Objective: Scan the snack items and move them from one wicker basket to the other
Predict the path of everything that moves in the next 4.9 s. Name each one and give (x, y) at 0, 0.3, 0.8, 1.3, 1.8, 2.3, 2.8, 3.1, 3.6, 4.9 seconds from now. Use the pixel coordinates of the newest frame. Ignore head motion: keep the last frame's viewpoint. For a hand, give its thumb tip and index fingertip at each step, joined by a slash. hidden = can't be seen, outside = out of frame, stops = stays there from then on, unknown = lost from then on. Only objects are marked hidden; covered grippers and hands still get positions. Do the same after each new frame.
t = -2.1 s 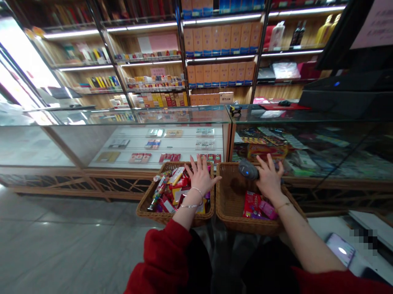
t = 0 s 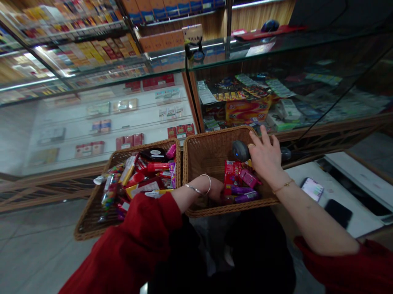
gray handheld barcode scanner: (241, 151) (240, 151) (239, 149) (239, 147) (222, 152) (214, 156) (215, 159) (215, 159) (215, 159) (217, 155)
pink patterned candy tube: (227, 199) (226, 199) (223, 173) (201, 165) (186, 149) stops
left hand: (219, 206)/(220, 202) (222, 204)/(225, 201) (218, 178)/(226, 164) (205, 166)/(204, 150) (188, 152)/(192, 144) (186, 151)/(190, 143) stops
right hand: (252, 149)/(247, 148) (252, 149)/(247, 148) (250, 153)/(247, 147) (250, 150)/(246, 145) (234, 154)/(226, 146) (229, 158)/(220, 152) (228, 160)/(220, 156) (227, 160)/(219, 156) (227, 160)/(219, 157) (230, 158)/(223, 151)

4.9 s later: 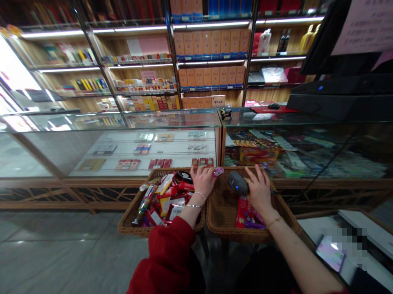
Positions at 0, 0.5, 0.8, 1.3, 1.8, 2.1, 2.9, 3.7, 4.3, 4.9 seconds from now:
gray handheld barcode scanner: (238, 183) (240, 180) (236, 180) (231, 178) (228, 178) (228, 178) (241, 179) (256, 183) stops
pink patterned candy tube: (217, 171) (216, 170) (210, 172) (189, 174) (164, 180) (149, 217) stops
red snack packet: (243, 213) (243, 213) (243, 213) (243, 213) (243, 213) (243, 213) (243, 213) (243, 213) (243, 213) (249, 202)
left hand: (214, 176)/(215, 171) (215, 176)/(214, 169) (210, 178)/(210, 168) (188, 178)/(188, 170) (165, 182)/(162, 178) (153, 186)/(149, 179) (205, 186)/(193, 167) (240, 194)/(234, 173) (243, 204)/(238, 191) (247, 214)/(241, 209)
right hand: (248, 187)/(242, 181) (250, 185)/(244, 177) (245, 184)/(241, 177) (241, 184)/(235, 176) (238, 184)/(233, 175) (238, 185)/(232, 176) (252, 185)/(246, 176) (266, 185)/(262, 182) (265, 182)/(261, 181) (264, 180)/(261, 179)

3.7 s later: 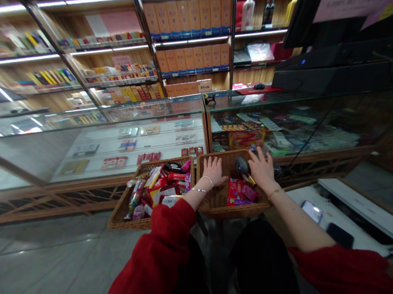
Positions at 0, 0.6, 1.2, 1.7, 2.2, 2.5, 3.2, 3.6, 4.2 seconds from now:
gray handheld barcode scanner: (243, 166) (243, 166) (241, 165) (241, 165) (241, 164) (242, 164) (242, 160) (232, 163) (230, 167)
red snack packet: (236, 191) (236, 191) (237, 186) (223, 182) (229, 184) (232, 186) (217, 163) (211, 162) (210, 162)
left hand: (228, 178)/(221, 159) (232, 187)/(228, 175) (237, 195)/(231, 191) (222, 183)/(219, 178) (224, 195)/(222, 183) (227, 196)/(225, 183) (208, 172)/(214, 157) (203, 170)/(210, 159) (203, 169)/(211, 160)
right hand: (251, 167)/(248, 164) (250, 164)/(248, 163) (250, 162)/(247, 162) (250, 162)/(248, 162) (250, 162)/(247, 161) (251, 162)/(247, 161) (251, 164)/(247, 158) (243, 167)/(238, 161) (242, 172)/(236, 166)

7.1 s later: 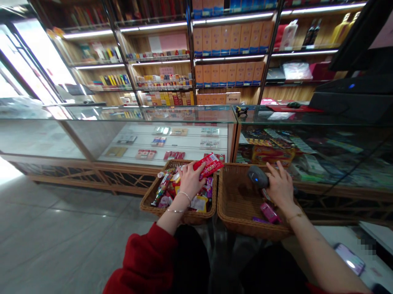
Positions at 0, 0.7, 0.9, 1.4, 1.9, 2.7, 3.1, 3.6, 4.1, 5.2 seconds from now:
gray handheld barcode scanner: (258, 177) (260, 176) (263, 176) (269, 176) (276, 182) (277, 179) (279, 178) (282, 174) (258, 171) (249, 174)
red snack packet: (209, 166) (200, 183) stops
bright pink candy case: (269, 213) (269, 213) (269, 213) (269, 213) (269, 213) (269, 213) (268, 211) (261, 194) (238, 167) (231, 166)
left hand: (204, 178)/(204, 164) (204, 184)/(197, 164) (206, 184)/(200, 165) (231, 186)/(225, 162) (260, 193)/(252, 171) (265, 208)/(268, 199) (264, 208)/(268, 203) (256, 192)/(256, 189) (233, 169)/(235, 164) (227, 168)/(229, 163)
right hand: (268, 182)/(264, 176) (269, 182)/(265, 176) (272, 181)/(269, 175) (279, 183)/(276, 175) (290, 187)/(284, 183) (292, 182)/(285, 180) (292, 183)/(286, 179) (294, 182)/(288, 175) (269, 178)/(264, 171) (260, 182)/(254, 176)

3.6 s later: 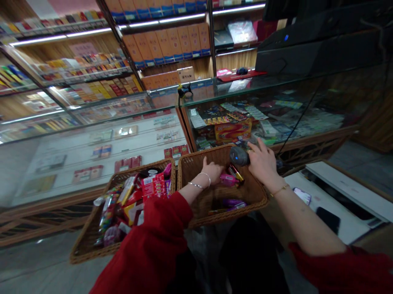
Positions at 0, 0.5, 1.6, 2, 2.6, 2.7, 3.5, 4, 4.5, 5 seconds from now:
gray handheld barcode scanner: (239, 155) (216, 160) (208, 166) (209, 168) (208, 168) (208, 168) (208, 168) (208, 165) (200, 165) (192, 168)
bright pink candy case: (227, 179) (196, 162) (190, 162) (191, 161) (191, 162) (191, 162) (191, 161) (190, 161) (178, 164) (157, 171)
left hand: (222, 180)/(222, 175) (190, 167)/(191, 159) (184, 168)/(186, 160) (183, 167)/(186, 161) (182, 167)/(186, 161) (183, 167)/(186, 161) (183, 167)/(186, 161) (182, 168)/(184, 161) (168, 173)/(170, 166) (145, 180)/(148, 172)
right hand: (250, 161)/(245, 155) (227, 165)/(222, 158) (220, 172)/(214, 167) (220, 173)/(213, 167) (220, 172)/(213, 168) (220, 172)/(213, 168) (219, 173)/(213, 168) (220, 172)/(212, 165) (212, 171)/(204, 163) (205, 172)/(196, 165)

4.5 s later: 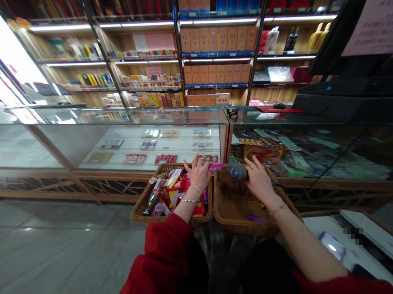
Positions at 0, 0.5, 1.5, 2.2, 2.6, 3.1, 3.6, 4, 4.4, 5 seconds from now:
gray handheld barcode scanner: (238, 171) (230, 172) (237, 172) (254, 172) (264, 177) (266, 184) (265, 183) (263, 181) stops
bright pink candy case: (215, 167) (196, 168) stops
left hand: (210, 170)/(212, 165) (190, 170)/(194, 165) (199, 170)/(194, 160) (226, 171)/(219, 156) (243, 179)/(239, 160) (248, 190)/(243, 171) (252, 212)/(248, 202) (250, 221)/(249, 215) (252, 222)/(249, 216) (251, 213)/(248, 209)
right hand: (248, 178)/(241, 170) (241, 178)/(234, 170) (247, 178)/(241, 171) (264, 179)/(259, 171) (278, 183)/(271, 178) (280, 187)/(271, 185) (276, 182)/(270, 183) (273, 184)/(267, 181) stops

